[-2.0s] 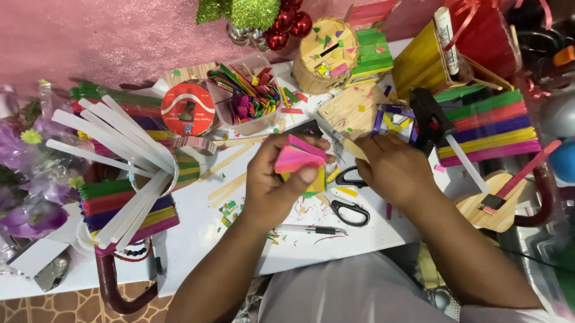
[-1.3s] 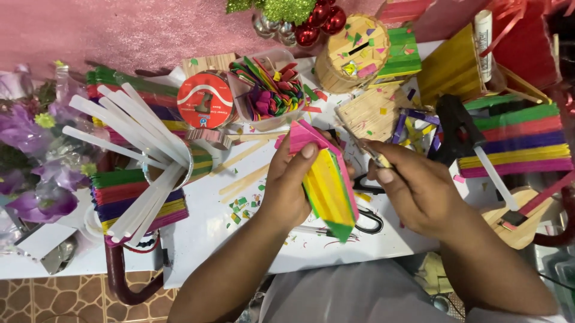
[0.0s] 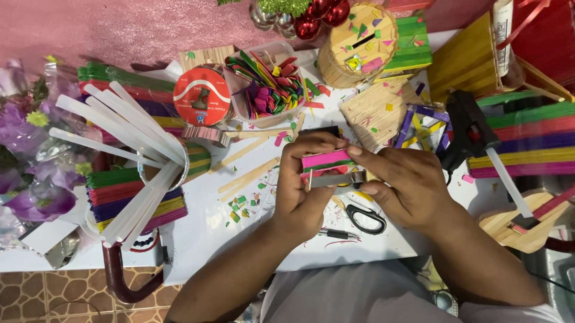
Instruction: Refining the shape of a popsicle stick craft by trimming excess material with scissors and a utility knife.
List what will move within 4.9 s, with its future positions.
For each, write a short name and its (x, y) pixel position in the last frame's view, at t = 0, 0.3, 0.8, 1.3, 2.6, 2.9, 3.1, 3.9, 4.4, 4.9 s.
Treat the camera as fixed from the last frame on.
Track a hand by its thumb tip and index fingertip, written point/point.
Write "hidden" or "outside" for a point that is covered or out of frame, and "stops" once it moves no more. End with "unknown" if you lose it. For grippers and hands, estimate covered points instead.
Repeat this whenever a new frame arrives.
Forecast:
colorful popsicle stick boat: (327, 167) (330, 167) (333, 168) (336, 166) (342, 174) (342, 174) (343, 177) (337, 202) (351, 170) (400, 126)
yellow utility knife: (356, 178) (360, 180) (370, 185) (375, 181) (388, 192) (389, 192) (386, 192) (377, 199) (423, 177) (471, 146)
left hand: (334, 175)/(327, 149) (334, 176)/(329, 150) (333, 176)/(332, 153) (329, 175)/(331, 149) (338, 180)/(350, 162) (335, 177)/(347, 160) (339, 177)/(351, 161) (337, 168)/(358, 166) (341, 189)/(332, 167) (367, 195)/(341, 121)
right hand: (371, 182)/(353, 148) (372, 183)/(354, 154) (377, 185)/(359, 155) (378, 183)/(357, 151) (385, 190)/(362, 159) (383, 193)/(362, 159) (381, 193)/(364, 157) (376, 195)/(366, 156) (391, 182)/(381, 140) (421, 155)/(416, 136)

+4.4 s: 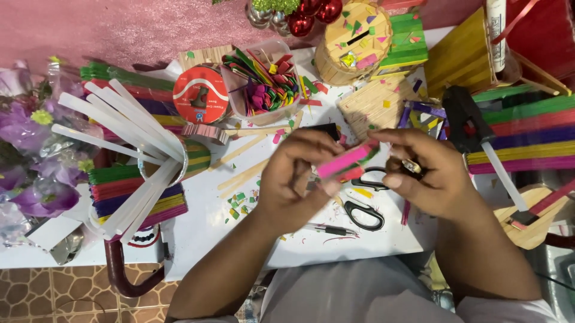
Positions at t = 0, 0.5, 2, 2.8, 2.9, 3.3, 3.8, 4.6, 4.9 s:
colorful popsicle stick boat: (346, 164) (396, 120) (311, 120) (320, 121) (320, 123) (324, 125) (328, 133) stops
yellow utility knife: (410, 165) (452, 138) (373, 172) (376, 180) (378, 178) (378, 181) (380, 181) (387, 164) (384, 170)
left hand: (335, 182)/(326, 160) (362, 188)/(337, 116) (346, 176)/(352, 136) (343, 184)/(354, 156) (341, 183)/(352, 156) (348, 190)/(358, 159) (349, 192)/(360, 161) (349, 202)/(359, 171) (358, 198)/(361, 171)
right hand: (386, 176)/(376, 135) (417, 149)/(411, 131) (379, 181)/(376, 166) (379, 191)/(380, 172) (379, 191)/(380, 169) (382, 191)/(383, 172) (384, 192)/(384, 171) (394, 175)/(392, 158) (393, 181)/(389, 164)

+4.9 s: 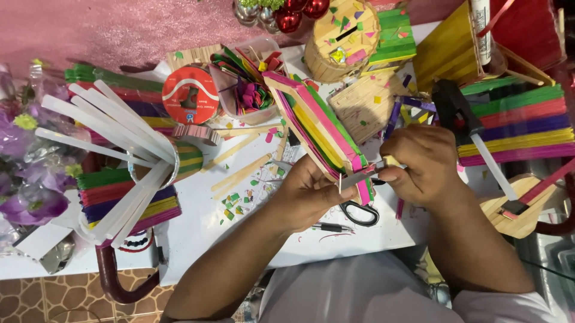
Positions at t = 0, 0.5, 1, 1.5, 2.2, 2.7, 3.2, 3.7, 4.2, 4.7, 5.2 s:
colorful popsicle stick boat: (319, 133) (306, 131) (286, 139) (287, 141) (293, 133) (344, 214) (331, 210) (331, 214) (288, 120) (281, 102) (301, 104)
yellow utility knife: (377, 166) (386, 147) (407, 167) (420, 159) (426, 146) (434, 133) (421, 155) (416, 156) (392, 149) (383, 154) (366, 165)
left hand: (352, 194)/(355, 167) (352, 182)/(356, 153) (341, 175)/(341, 143) (334, 161)/(332, 125) (347, 178)/(340, 128) (322, 165)/(346, 145) (340, 173)/(346, 146) (343, 174)/(345, 147) (347, 171)/(346, 134) (330, 159)/(324, 131) (329, 175)/(324, 145)
right hand: (386, 177)/(382, 160) (377, 160)/(366, 157) (361, 167)/(352, 143) (366, 163)/(371, 149) (373, 155)/(367, 135) (395, 148)/(378, 141) (385, 167)/(364, 147) (370, 170)/(358, 150) (359, 164)/(361, 136) (384, 159)/(362, 154) (368, 173)/(364, 161)

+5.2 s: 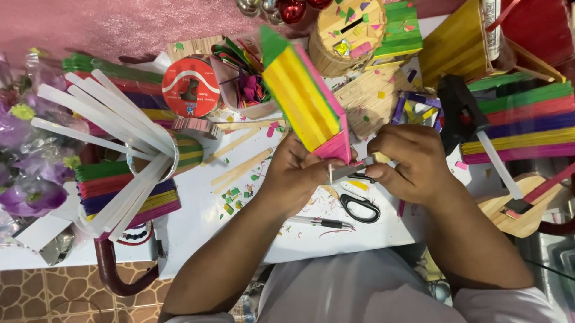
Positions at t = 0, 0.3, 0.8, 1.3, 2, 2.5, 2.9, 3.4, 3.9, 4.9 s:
colorful popsicle stick boat: (304, 99) (303, 101) (301, 100) (301, 102) (297, 104) (303, 105) (296, 107) (304, 108) (303, 110) (310, 110)
left hand: (330, 172)/(326, 141) (338, 173)/(329, 138) (336, 168)/(329, 133) (339, 174)/(327, 136) (343, 177)/(329, 137) (343, 181)/(330, 141) (341, 182)/(329, 140) (344, 185)/(335, 147) (342, 177)/(334, 136) (346, 193)/(339, 142)
right hand: (370, 170)/(367, 157) (367, 171)/(366, 161) (365, 168)/(368, 159) (365, 171)/(371, 164) (365, 174)/(373, 165) (366, 178)/(377, 164) (369, 174)/(380, 163) (366, 180)/(379, 167) (370, 183)/(382, 168) (371, 186)/(383, 167)

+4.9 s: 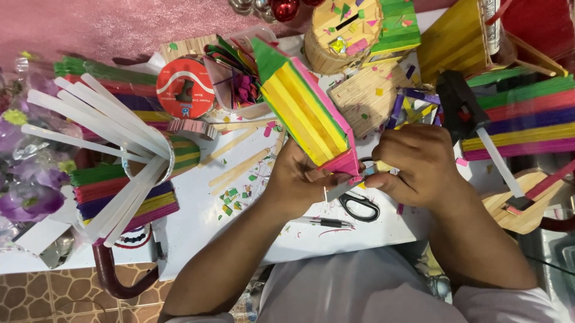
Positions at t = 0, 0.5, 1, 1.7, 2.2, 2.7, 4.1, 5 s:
colorful popsicle stick boat: (305, 110) (302, 111) (307, 110) (286, 105) (280, 102) (285, 110) (247, 100) (293, 105)
yellow utility knife: (368, 171) (369, 172) (367, 173) (369, 172) (372, 152) (366, 151) (378, 147) (364, 164)
left hand: (343, 193)/(336, 142) (345, 195)/(337, 143) (344, 191)/(340, 146) (338, 169)/(331, 133) (333, 165)/(323, 124) (335, 175)/(327, 142) (322, 156)/(303, 116) (335, 171)/(327, 134)
right hand: (368, 186)/(380, 167) (366, 187)/(380, 168) (369, 188)/(381, 165) (368, 186)/(373, 159) (367, 158)/(367, 142) (376, 158)/(366, 134) (368, 150)/(361, 143) (372, 175)/(366, 156)

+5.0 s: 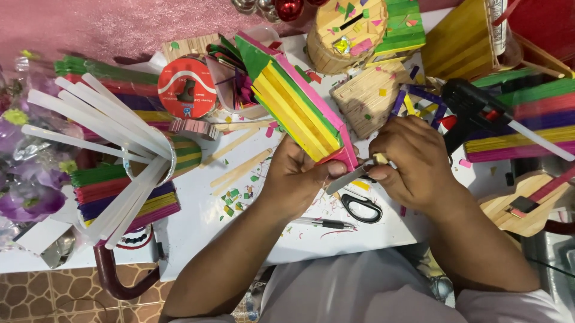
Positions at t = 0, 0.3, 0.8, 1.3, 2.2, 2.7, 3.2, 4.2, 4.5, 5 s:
colorful popsicle stick boat: (296, 104) (301, 108) (310, 112) (308, 109) (310, 111) (313, 110) (320, 115) (320, 111) (332, 117) (340, 119)
left hand: (338, 172)/(331, 133) (341, 172)/(334, 136) (343, 181)/(338, 148) (341, 182)/(337, 150) (343, 184)/(339, 152) (341, 181)/(339, 144) (345, 188)/(343, 152) (346, 182)/(344, 148) (347, 186)/(347, 150) (349, 185)/(351, 149)
right hand: (376, 176)/(370, 156) (372, 182)/(370, 158) (375, 188)/(377, 160) (381, 184)/(377, 161) (374, 185)/(371, 159) (383, 176)/(381, 153) (382, 182)/(381, 160) (377, 182)/(375, 158) (384, 184)/(388, 155) (382, 185)/(385, 156)

